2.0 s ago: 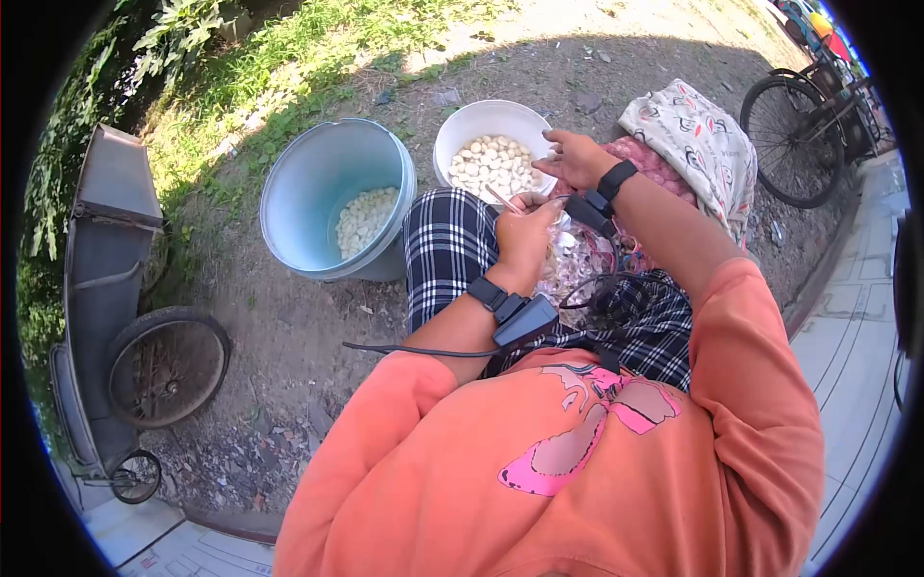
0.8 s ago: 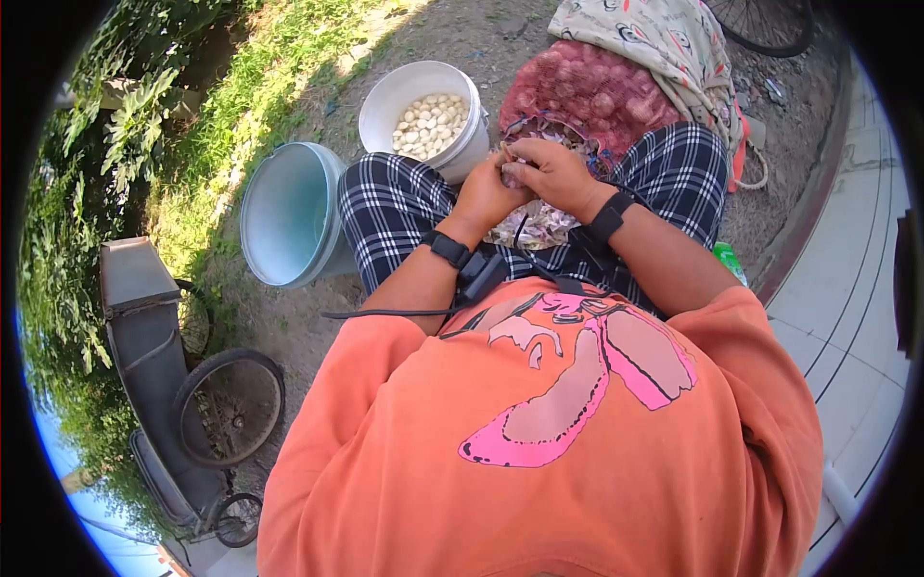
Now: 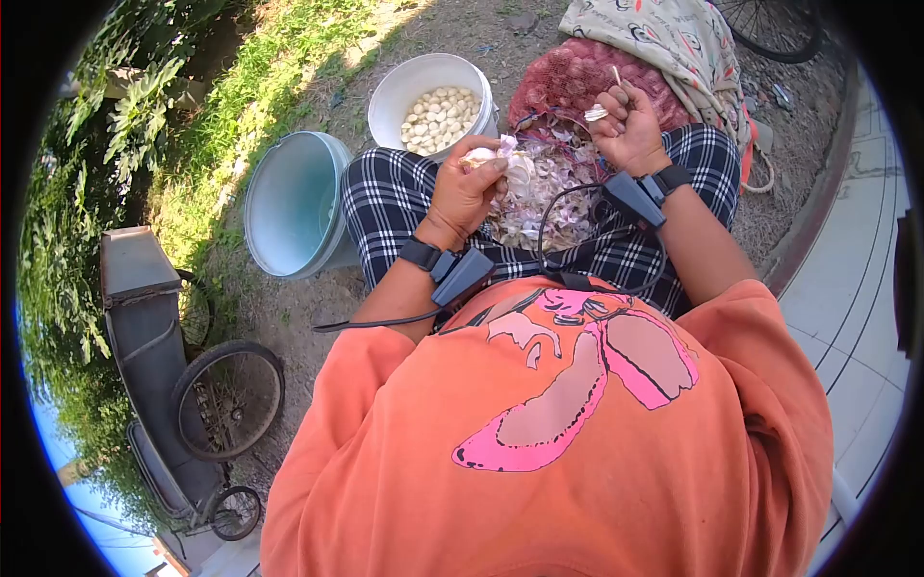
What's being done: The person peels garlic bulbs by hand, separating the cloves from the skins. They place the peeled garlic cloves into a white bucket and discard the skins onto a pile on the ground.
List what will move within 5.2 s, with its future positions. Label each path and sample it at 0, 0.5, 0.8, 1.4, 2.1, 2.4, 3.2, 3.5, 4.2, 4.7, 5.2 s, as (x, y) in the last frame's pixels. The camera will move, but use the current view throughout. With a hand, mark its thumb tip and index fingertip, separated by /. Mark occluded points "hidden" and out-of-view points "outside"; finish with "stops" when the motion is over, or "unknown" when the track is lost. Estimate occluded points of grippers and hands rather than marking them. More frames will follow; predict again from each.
garlic bulb with purple-white skin: (487, 160) (506, 169) (514, 168) (514, 170) (500, 165) (493, 169) (502, 169) (509, 172) hidden hidden hidden
left hand: (504, 167)/(502, 145) (530, 184)/(516, 156) (531, 179)/(520, 152) (533, 176)/(522, 153) (516, 167)/(509, 158) (505, 174)/(499, 165) (518, 175)/(511, 162) (518, 176)/(513, 167) (522, 170)/(516, 164) (525, 178)/(514, 170) (517, 171)/(521, 156)
right hand: (619, 82)/(622, 94) (536, 159)/(533, 146) (530, 172)/(532, 149) (530, 160)/(530, 150) (522, 161)/(520, 157) (535, 141)/(531, 141) (523, 170)/(526, 168) (527, 172)/(530, 168) (531, 162)/(534, 159) (530, 171)/(535, 167) (529, 162)/(530, 163)

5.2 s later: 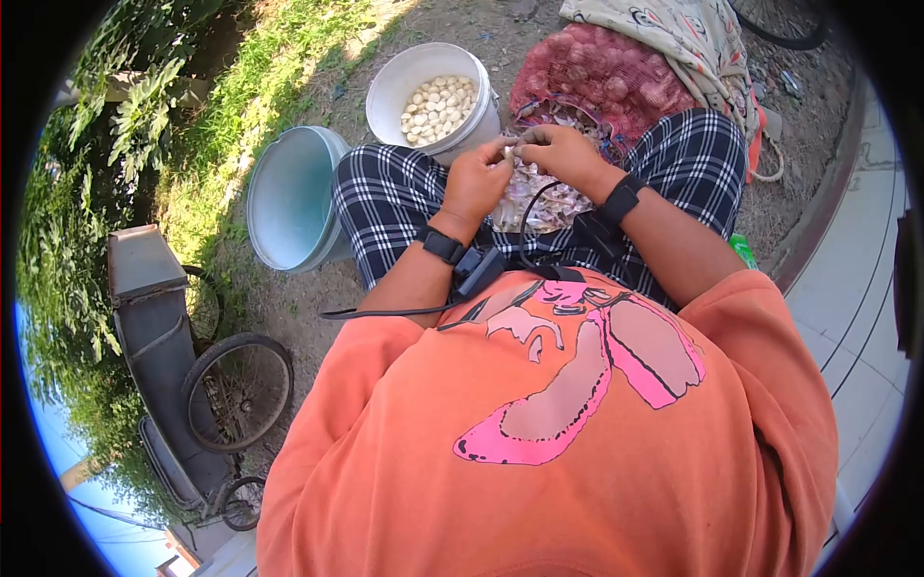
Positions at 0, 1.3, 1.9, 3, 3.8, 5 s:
garlic bulb with purple-white skin: hidden hidden (494, 174) hidden (310, 203) (505, 159)
single garlic clove: (510, 151) (509, 149) (500, 142) (472, 137) hidden hidden
left hand: (509, 161)/(514, 146) (511, 157)/(514, 146) (497, 145)/(505, 140) (473, 142)/(474, 133) (295, 180)/(290, 166) (517, 162)/(503, 142)
right hand: (520, 152)/(523, 152) (527, 147)/(527, 154) (534, 135)/(531, 141) (533, 119)/(534, 134) (522, 131)/(514, 140) (516, 160)/(519, 148)

